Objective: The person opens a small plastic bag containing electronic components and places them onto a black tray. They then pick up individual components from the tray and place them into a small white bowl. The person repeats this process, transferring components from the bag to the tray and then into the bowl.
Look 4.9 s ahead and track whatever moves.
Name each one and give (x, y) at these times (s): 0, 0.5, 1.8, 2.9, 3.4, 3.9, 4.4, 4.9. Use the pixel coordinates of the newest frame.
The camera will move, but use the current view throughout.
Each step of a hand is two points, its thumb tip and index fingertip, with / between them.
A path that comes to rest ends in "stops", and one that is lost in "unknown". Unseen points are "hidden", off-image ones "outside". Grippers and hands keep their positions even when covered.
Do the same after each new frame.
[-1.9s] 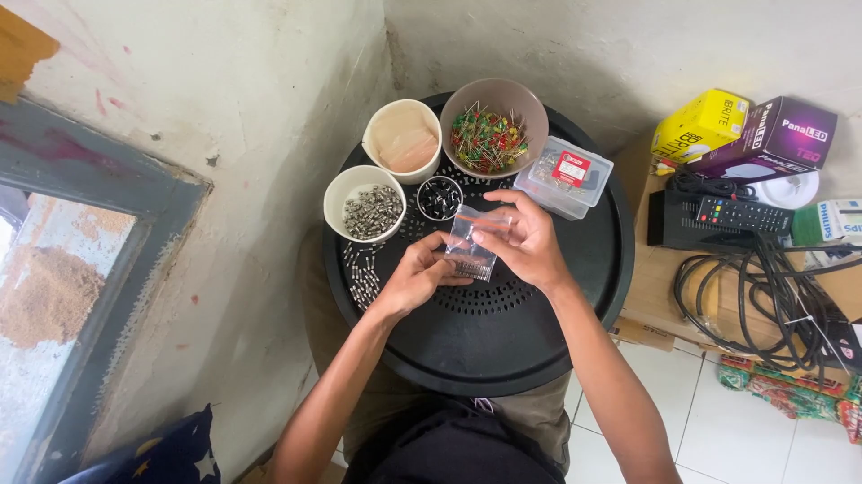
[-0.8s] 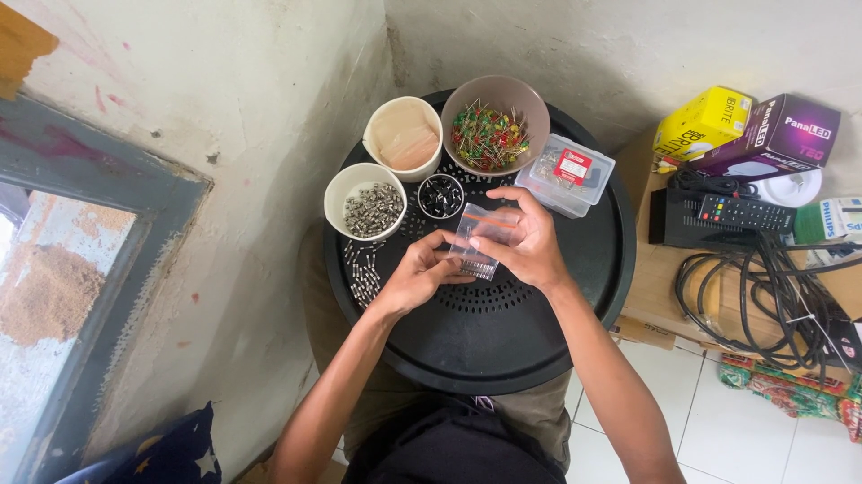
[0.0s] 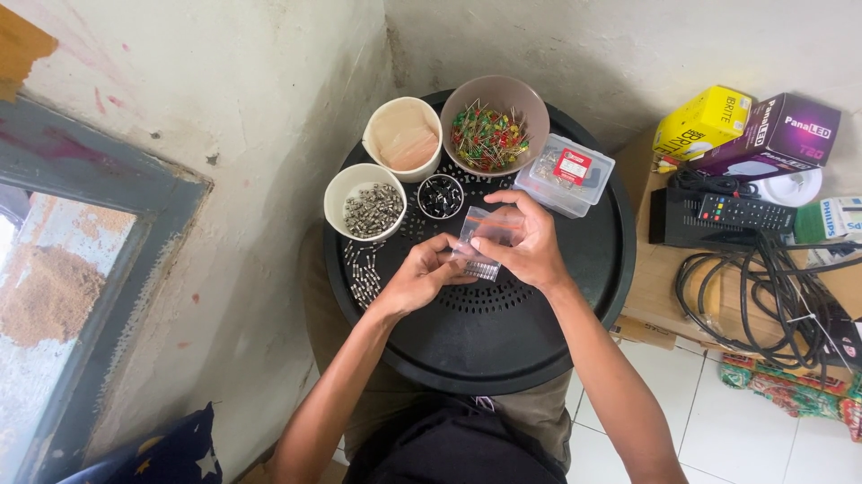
small clear zip bag of fuses: (483, 243) (481, 241) (485, 236) (484, 230) (481, 233) (474, 244) (467, 261) (468, 263)
left hand: (466, 261)/(478, 250) (466, 250)/(477, 244) (463, 259)/(474, 249) (461, 254)/(464, 253) (470, 262)/(471, 243) (471, 259)/(474, 250) (453, 247)/(457, 257) (462, 248)/(461, 253)
right hand: (472, 243)/(481, 200) (472, 232)/(479, 208) (470, 251)/(482, 192) (483, 229)/(501, 190) (479, 229)/(497, 188) (469, 237)/(471, 228) (468, 248)/(468, 248) (464, 250)/(464, 246)

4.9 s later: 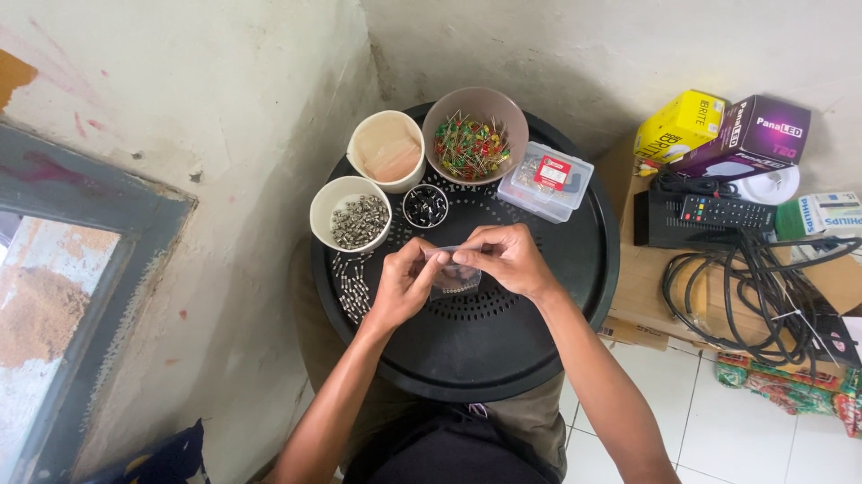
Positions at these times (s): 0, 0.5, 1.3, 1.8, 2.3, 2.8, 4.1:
small clear zip bag of fuses: (457, 270) (459, 271) (453, 262) (481, 253) (546, 247) (555, 238) (556, 237)
left hand: (449, 255)/(449, 261) (448, 256)/(451, 260) (452, 248)/(453, 254) (480, 234)/(478, 239) (534, 240)/(540, 219) (541, 234)/(538, 209) (545, 239)/(551, 232)
right hand: (452, 257)/(452, 253) (453, 259)/(451, 255) (460, 254)/(459, 252) (497, 238)/(492, 235) (551, 256)/(558, 246) (563, 249)/(582, 219) (565, 242)/(560, 242)

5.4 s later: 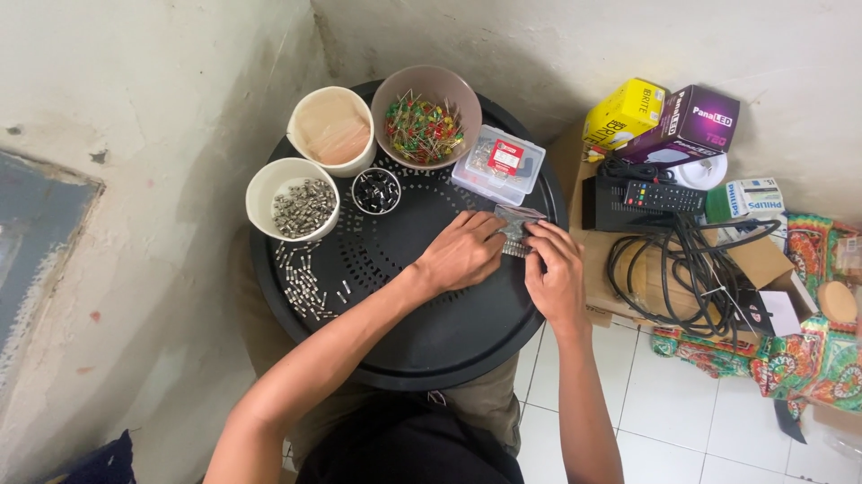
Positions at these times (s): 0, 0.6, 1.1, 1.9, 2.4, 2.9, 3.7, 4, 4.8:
pair of small glass fuses: hidden hidden hidden (395, 250) (406, 239) (406, 246) (410, 253) (410, 250) (409, 215)
left hand: (502, 249)/(501, 240) (436, 271)/(437, 269) (355, 321)/(353, 317) (388, 256)/(393, 244) (408, 242)/(404, 231) (413, 241)/(403, 236) (421, 249)/(411, 248) (419, 249)/(411, 247) (345, 334)/(343, 307)
right hand: (536, 248)/(523, 246) (466, 267)/(458, 265) (362, 307)/(357, 309) (403, 247)/(400, 243) (412, 246)/(410, 233) (410, 252)/(405, 233) (414, 258)/(412, 250) (411, 254)/(414, 249) (408, 224)/(412, 209)

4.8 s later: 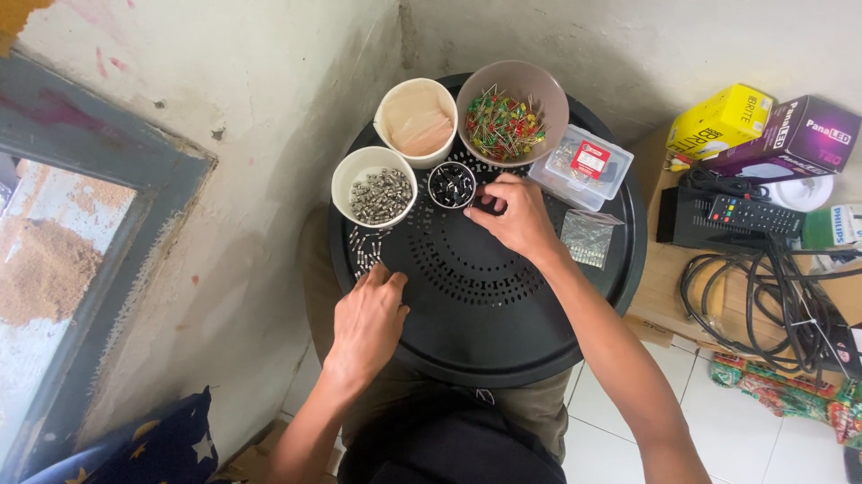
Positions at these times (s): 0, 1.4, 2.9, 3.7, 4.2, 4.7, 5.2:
pair of small glass fuses: hidden hidden (475, 228) (474, 233) (472, 234) (486, 218) (479, 204)
left hand: (400, 313)/(400, 286) (397, 303)/(401, 302) (481, 234)/(476, 229) (479, 235)/(472, 228) (473, 233)/(465, 231) (475, 232)/(469, 237) (469, 235)/(467, 244)
right hand: (470, 211)/(475, 197) (491, 217)/(491, 210) (473, 237)/(472, 220) (476, 238)/(472, 226) (476, 241)/(476, 230) (482, 224)/(487, 214) (475, 209)/(484, 198)

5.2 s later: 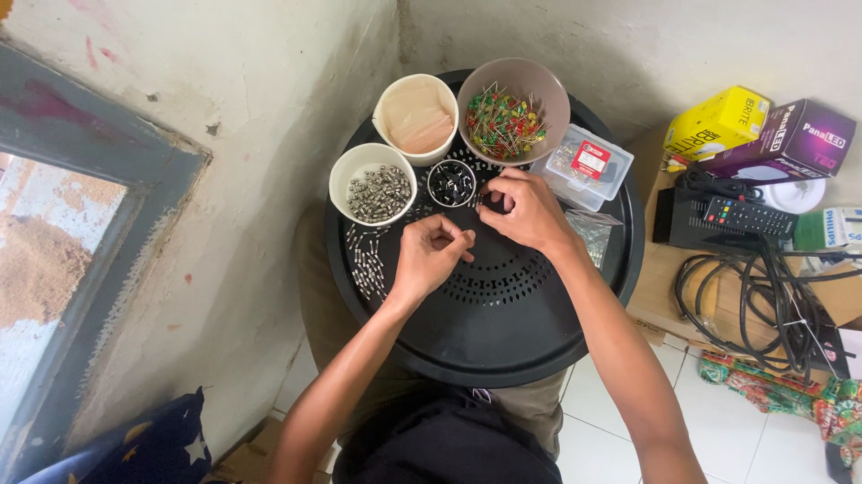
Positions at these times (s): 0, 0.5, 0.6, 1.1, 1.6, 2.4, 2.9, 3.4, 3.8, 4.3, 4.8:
left hand: (470, 232)/(467, 241) (469, 234)/(467, 244) (469, 234)/(467, 243) (469, 235)/(465, 243) (414, 261)/(410, 256) (390, 245)/(386, 238) (399, 252)/(397, 252) (436, 242)/(434, 245) (456, 229)/(459, 228) (457, 230)/(454, 229) (456, 234)/(459, 234)
right hand: (476, 207)/(485, 195) (481, 211)/(481, 194) (481, 212)/(480, 195) (483, 212)/(480, 193) (461, 223)/(458, 230) (427, 247)/(429, 248) (457, 248)/(460, 250) (450, 254)/(456, 256) (468, 234)/(469, 235) (461, 239)/(464, 229) (460, 242)/(461, 232)

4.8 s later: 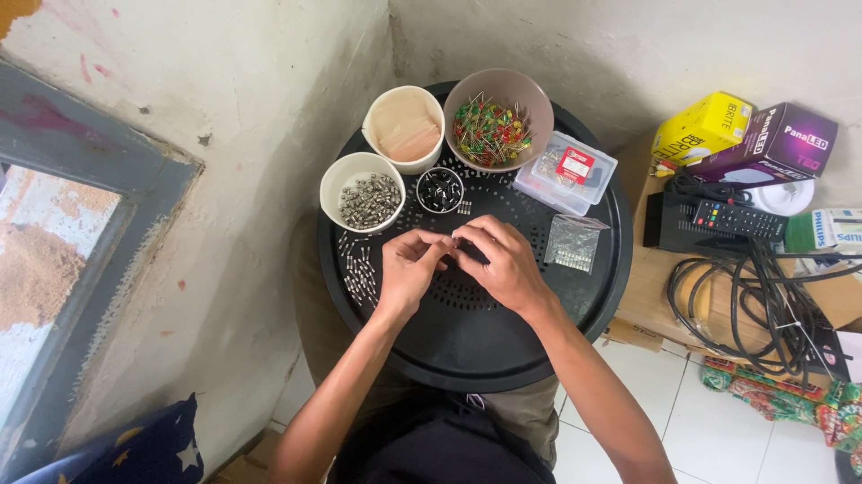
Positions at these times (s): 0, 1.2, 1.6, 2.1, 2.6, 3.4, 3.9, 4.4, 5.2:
pair of small glass fuses: (453, 242) (477, 208) stops
left hand: (450, 239)/(452, 239) (449, 247)/(450, 248) (449, 247)/(450, 248) (426, 257)/(428, 256) (374, 280)/(367, 263) (380, 281)/(370, 267) (398, 278)/(385, 267) (457, 257)/(451, 245) (459, 257)/(459, 249)
right hand: (453, 246)/(454, 237) (478, 219)/(479, 202) (479, 219)/(481, 203) (485, 212)/(486, 223) (428, 280)/(419, 270) (389, 261)/(378, 256) (426, 259)/(420, 256) (456, 249)/(451, 241) (463, 254)/(456, 248)

